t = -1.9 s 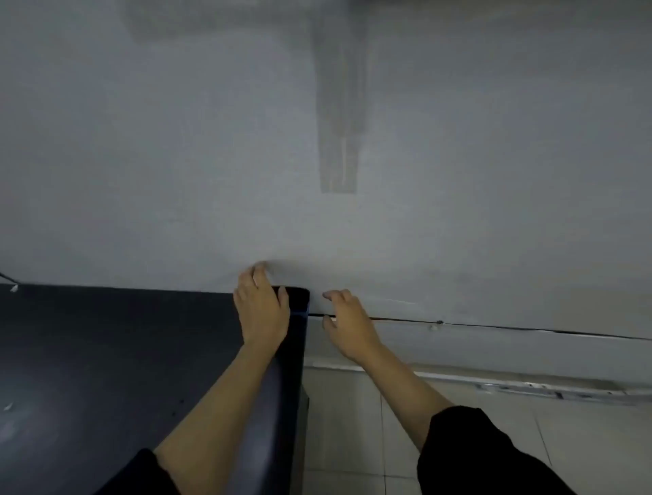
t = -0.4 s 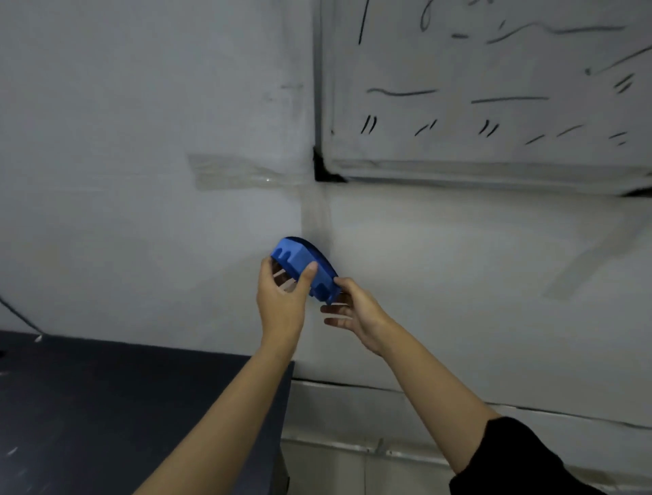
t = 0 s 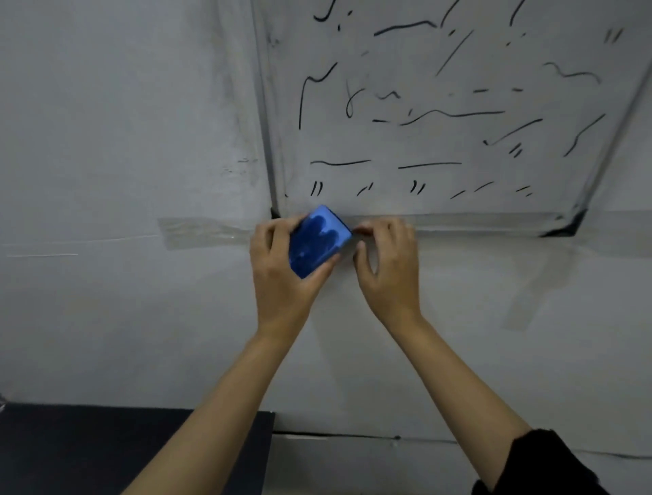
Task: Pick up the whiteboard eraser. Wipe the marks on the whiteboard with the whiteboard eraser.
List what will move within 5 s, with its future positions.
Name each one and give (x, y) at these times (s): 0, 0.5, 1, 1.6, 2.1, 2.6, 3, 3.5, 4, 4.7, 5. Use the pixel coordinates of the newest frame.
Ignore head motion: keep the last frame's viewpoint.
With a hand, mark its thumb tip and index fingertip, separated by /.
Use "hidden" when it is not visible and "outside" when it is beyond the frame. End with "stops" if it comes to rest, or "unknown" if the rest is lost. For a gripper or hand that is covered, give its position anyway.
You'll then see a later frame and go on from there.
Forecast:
blue whiteboard eraser: (316, 241) (318, 210) (318, 169) (338, 198) (370, 201) (354, 194) (362, 194) (368, 226) (374, 181) (377, 144) (360, 142)
left hand: (338, 255)/(305, 220) (321, 229)/(319, 179) (325, 189)/(315, 134) (363, 205)/(327, 169) (338, 202)/(329, 165) (301, 210)/(277, 151) (302, 216)/(277, 151) (319, 200)/(284, 140) (323, 198)/(286, 138) (304, 169)/(264, 108) (301, 161)/(262, 99)
right hand: (363, 243)/(359, 230) (377, 245)/(369, 216) (380, 243)/(368, 221) (365, 232)/(368, 201) (349, 217)/(401, 158) (335, 214)/(369, 151) (345, 215)/(376, 151) (350, 247)/(370, 190) (361, 205)/(377, 145) (357, 168)/(378, 100) (351, 166)/(363, 101)

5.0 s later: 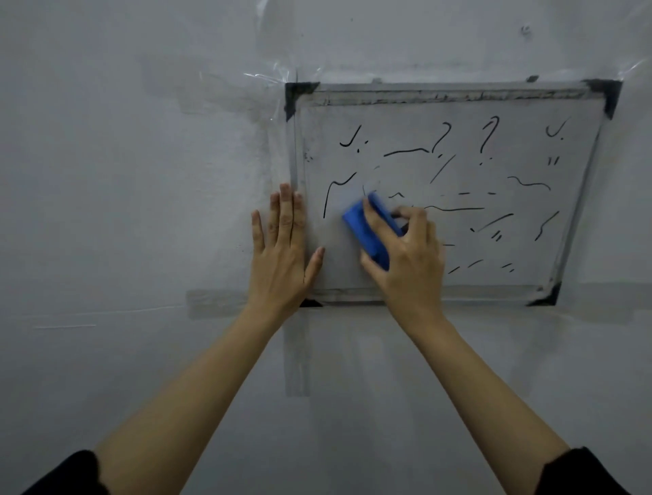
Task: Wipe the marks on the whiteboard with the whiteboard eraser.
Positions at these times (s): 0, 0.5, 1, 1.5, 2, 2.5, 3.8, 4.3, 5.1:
blue whiteboard eraser: (374, 230) (369, 216) (362, 189) (335, 222) (365, 191) (348, 201) (341, 145) (359, 136) (403, 163)
left hand: (323, 243)/(293, 196) (321, 243)/(294, 196) (322, 245)/(295, 196) (326, 254)/(295, 197) (332, 259)/(294, 196) (333, 247)/(294, 189) (331, 229)/(300, 169) (332, 229)/(299, 169) (347, 205)/(307, 148)
right hand: (366, 248)/(376, 200) (365, 239)/(368, 187) (357, 217)/(363, 160) (336, 249)/(331, 199) (360, 219)/(363, 163) (348, 225)/(347, 168) (334, 168)/(346, 107) (351, 162)/(358, 98) (381, 185)/(410, 131)

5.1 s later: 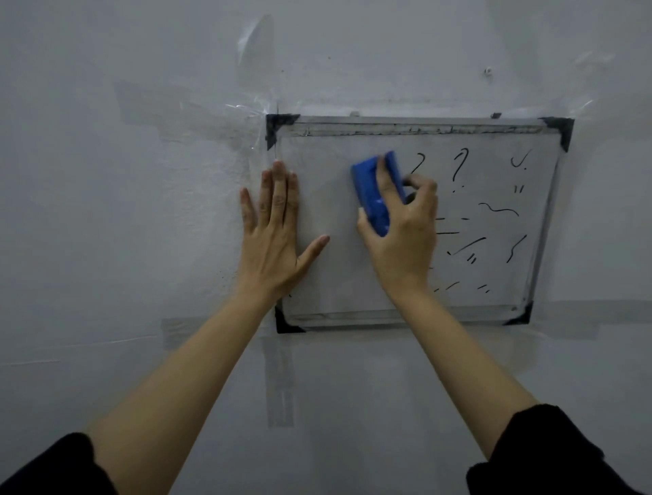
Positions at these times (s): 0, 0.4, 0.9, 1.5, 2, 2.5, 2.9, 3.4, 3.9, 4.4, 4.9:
blue whiteboard eraser: (381, 191) (361, 210) (388, 224) (414, 186) (416, 210) (429, 183) (421, 196) (429, 231) (405, 230) (408, 242) (412, 274)
left hand: (328, 231)/(287, 175) (331, 233)/(288, 174) (344, 233)/(309, 172) (364, 220)/(343, 165) (360, 220)/(341, 165) (361, 220)/(341, 166) (405, 209)/(388, 177) (459, 223)/(406, 198) (412, 253)/(393, 197) (403, 262)/(404, 214) (405, 287)/(415, 249)
right hand: (361, 211)/(387, 162) (348, 231)/(367, 179) (369, 241)/(392, 193) (392, 204)/(426, 157) (395, 224)/(427, 178) (408, 203)/(439, 158) (399, 213)/(444, 184) (406, 271)/(437, 246) (500, 262)/(510, 220) (488, 260)/(532, 223) (483, 262)/(527, 225)

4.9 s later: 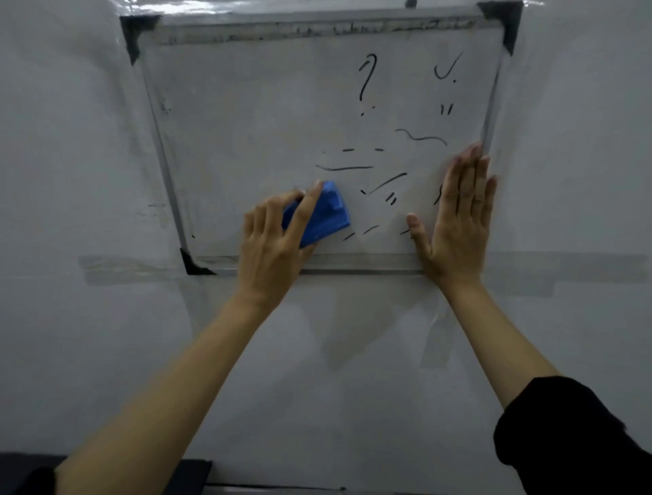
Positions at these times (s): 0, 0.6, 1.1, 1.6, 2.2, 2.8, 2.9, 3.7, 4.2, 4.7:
blue whiteboard eraser: (315, 214) (325, 216) (339, 186) (341, 142) (349, 136) (363, 149) (361, 114) (343, 131) (304, 126) (253, 138)
left hand: (315, 230)/(310, 184) (310, 228)/(326, 184) (326, 204)/(339, 155) (317, 167)/(334, 113) (328, 160)/(341, 105) (341, 164)/(371, 122) (335, 123)/(362, 70) (325, 145)/(349, 99) (284, 142)/(302, 88) (249, 159)/(237, 105)

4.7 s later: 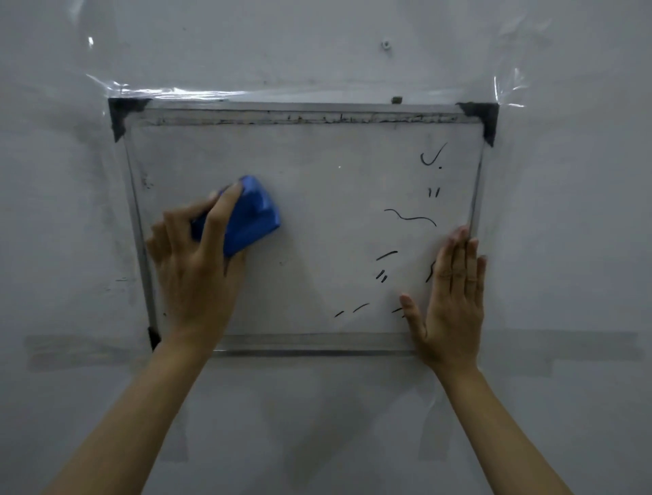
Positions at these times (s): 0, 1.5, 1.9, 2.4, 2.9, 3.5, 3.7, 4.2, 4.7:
blue whiteboard eraser: (238, 216) (323, 312) (346, 276) (346, 274) (362, 310) (391, 275) (402, 254) (436, 163) (448, 174)
left hand: (232, 235)/(223, 186) (313, 337)/(323, 283) (336, 295)/(339, 247) (330, 286)/(341, 243) (384, 330)/(361, 265) (357, 256)/(372, 230) (346, 210)/(344, 172) (364, 178)/(349, 103) (374, 186)/(346, 106)
right hand: (403, 282)/(455, 236) (405, 281)/(457, 237) (406, 280)/(456, 237) (406, 280)/(453, 237) (422, 290)/(432, 246) (387, 257)/(368, 239) (389, 216)/(405, 219) (411, 165)/(465, 107) (428, 184)/(463, 122)

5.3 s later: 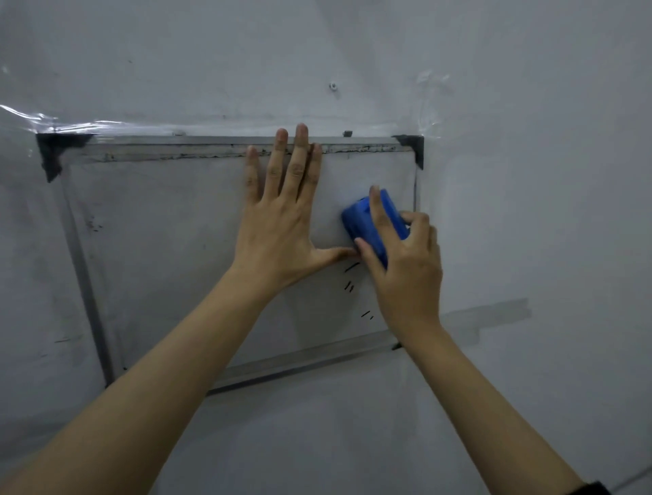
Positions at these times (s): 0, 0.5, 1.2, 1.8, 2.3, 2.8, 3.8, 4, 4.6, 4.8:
blue whiteboard eraser: (377, 228) (404, 230) (386, 220) (370, 218) (381, 218) (391, 266) (414, 270) (407, 308) (382, 258) (378, 295)
left hand: (359, 245)/(311, 141) (355, 262)/(315, 144) (355, 262)/(316, 146) (355, 263)/(318, 148) (371, 302)/(325, 215) (373, 307)/(325, 227) (363, 316)/(318, 248) (363, 318)/(318, 249) (352, 320)/(301, 252) (350, 323)/(299, 255)
right hand: (361, 238)/(382, 189) (386, 225)/(417, 181) (366, 232)/(392, 184) (354, 231)/(373, 183) (364, 226)/(391, 180) (371, 276)/(397, 228) (394, 280)/(420, 234) (389, 316)/(415, 269) (366, 271)/(387, 226) (363, 308)/(382, 264)

